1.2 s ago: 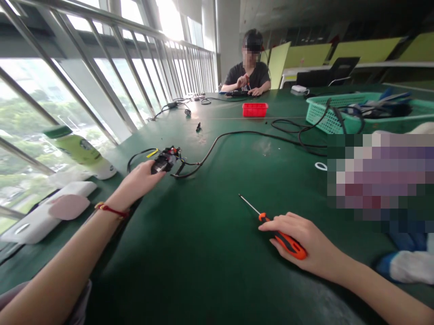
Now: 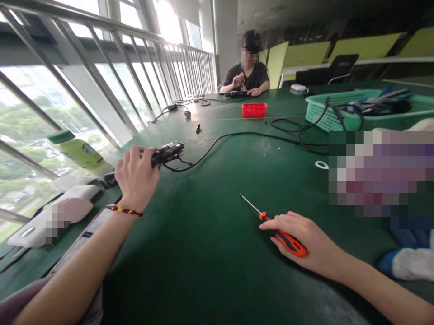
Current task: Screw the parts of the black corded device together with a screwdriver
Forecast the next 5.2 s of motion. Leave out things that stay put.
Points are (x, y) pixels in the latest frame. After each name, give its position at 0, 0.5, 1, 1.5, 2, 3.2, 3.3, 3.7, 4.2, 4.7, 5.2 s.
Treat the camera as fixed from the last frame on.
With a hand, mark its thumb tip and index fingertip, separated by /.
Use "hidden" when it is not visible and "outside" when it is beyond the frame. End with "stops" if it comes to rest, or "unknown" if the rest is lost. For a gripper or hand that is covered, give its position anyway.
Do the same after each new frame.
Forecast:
black corded device: (153, 160) (255, 178) (248, 174) (249, 174) (243, 174) (240, 176) (240, 175) (239, 176) (240, 175) (241, 173) (238, 176)
orange and black screwdriver: (277, 229) (295, 198) (288, 200) (297, 197) (287, 203) (281, 207) (281, 207) (280, 207) (280, 207) (280, 207) (302, 203)
left hand: (157, 161)/(157, 151) (251, 181)/(251, 176) (167, 177)/(180, 169) (179, 181)/(181, 183) (234, 203)/(235, 203) (236, 178)/(242, 174) (233, 185)/(238, 182) (230, 203)/(233, 207) (249, 182)/(254, 182) (249, 184)/(251, 184) (231, 177)/(236, 159)
right hand: (277, 239)/(262, 233) (291, 209)/(285, 192) (286, 214)/(277, 198) (291, 207)/(286, 190) (281, 216)/(276, 198) (277, 224)/(269, 205) (277, 224)/(269, 204) (278, 225)/(269, 204) (278, 224)/(268, 204) (278, 224)/(268, 204) (299, 212)/(293, 195)

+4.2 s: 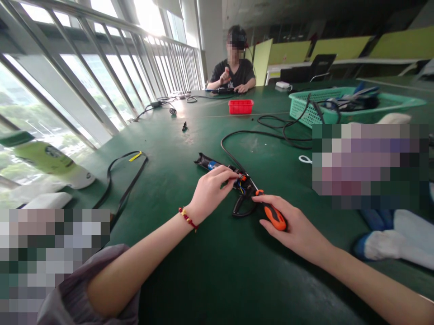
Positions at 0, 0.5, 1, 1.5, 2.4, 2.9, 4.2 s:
orange and black screwdriver: (266, 204) (266, 203) (285, 199) (286, 203) stops
left hand: (234, 180)/(240, 180) (235, 183)/(237, 182) (217, 176)/(222, 157) (222, 183)/(221, 173) stops
right hand: (264, 221)/(254, 202) (264, 221)/(254, 202) (282, 208)/(277, 192) (287, 210)/(284, 203) (283, 213)/(280, 204) (285, 213)/(283, 207) (290, 207)/(297, 190)

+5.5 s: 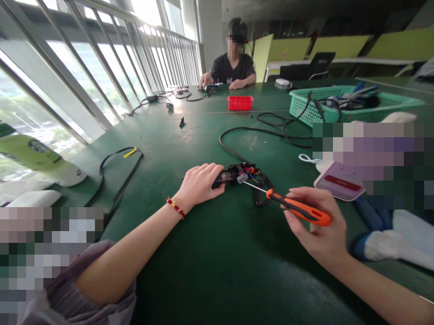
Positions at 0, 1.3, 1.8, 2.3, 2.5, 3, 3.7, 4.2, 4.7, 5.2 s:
black corded device: (226, 175) (226, 175) (226, 174) (226, 174) (225, 173) (225, 175) (201, 177) (132, 169) stops
orange and black screwdriver: (285, 201) (291, 206) (288, 203) (291, 190) (290, 200) (291, 194) (262, 219) stops
left hand: (221, 183)/(221, 173) (222, 183)/(221, 172) (222, 183)/(221, 172) (222, 183)/(221, 172) (222, 182)/(222, 170) (222, 182)/(221, 171) (198, 184)/(197, 171) (134, 174)/(124, 173) (137, 179)/(130, 172) (134, 175)/(129, 170)
right hand: (285, 211)/(292, 195) (287, 210)/(282, 207) (285, 208)/(281, 203) (291, 203)/(302, 184) (287, 201)/(289, 188) (288, 203)/(301, 183) (266, 229)/(252, 224) stops

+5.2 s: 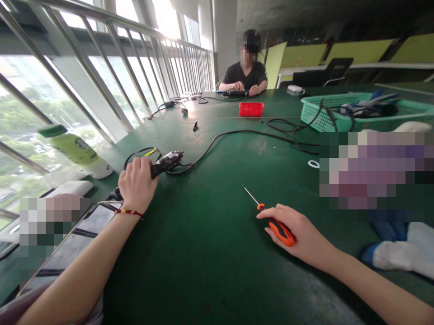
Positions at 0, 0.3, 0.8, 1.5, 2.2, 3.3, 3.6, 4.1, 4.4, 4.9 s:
black corded device: (155, 168) (164, 164) (246, 179) (238, 177) (238, 176) (234, 177) stops
orange and black screwdriver: (269, 218) (280, 204) (293, 190) (281, 193) (281, 193) (268, 202) stops
left hand: (155, 171)/(151, 167) (164, 167)/(159, 161) (240, 184)/(240, 174) (176, 172)/(180, 170) (236, 211)/(241, 211) (238, 180)/(243, 180) (233, 186)/(240, 180) (233, 212)/(238, 212) (235, 203)/(241, 201) (245, 183)/(248, 184)
right hand: (270, 229)/(259, 222) (277, 216)/(270, 206) (285, 203)/(283, 187) (280, 209)/(273, 192) (279, 210)/(272, 191) (272, 220)/(259, 201) stops

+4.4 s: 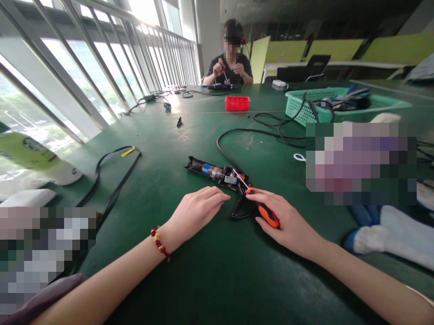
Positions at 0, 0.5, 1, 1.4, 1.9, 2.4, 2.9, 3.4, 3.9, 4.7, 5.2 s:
orange and black screwdriver: (256, 200) (256, 200) (256, 200) (256, 200) (257, 200) (280, 191) (278, 197) (272, 196) (275, 196) (276, 204) (277, 203)
left hand: (222, 203)/(229, 201) (232, 181)/(235, 182) (234, 184)/(238, 183) (235, 183)/(237, 183) (235, 183)/(237, 182) (227, 185)/(228, 167) (225, 186)/(213, 172) (225, 186)/(214, 173) (226, 186)/(216, 172) (225, 187)/(217, 175) (225, 186)/(217, 176)
right hand: (260, 218)/(246, 200) (262, 218)/(246, 199) (261, 218)/(247, 200) (261, 219)/(246, 199) (262, 218)/(247, 200) (278, 203)/(278, 188) (282, 207)/(283, 199) (278, 207)/(277, 196) (285, 207)/(292, 191) (283, 208)/(287, 186) (281, 206)/(277, 194)

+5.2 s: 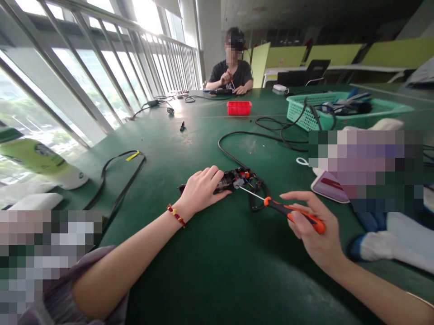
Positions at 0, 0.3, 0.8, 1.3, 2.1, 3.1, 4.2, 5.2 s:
orange and black screwdriver: (282, 209) (282, 208) (283, 202) (282, 208) (282, 196) (288, 203) (287, 204) (288, 199)
right hand: (286, 212)/(282, 199) (283, 211)/(282, 199) (283, 216)/(296, 188) (277, 216)/(279, 200) (283, 214)/(295, 192) (291, 202)/(288, 203) (289, 204)/(289, 204) (286, 206)/(298, 185)

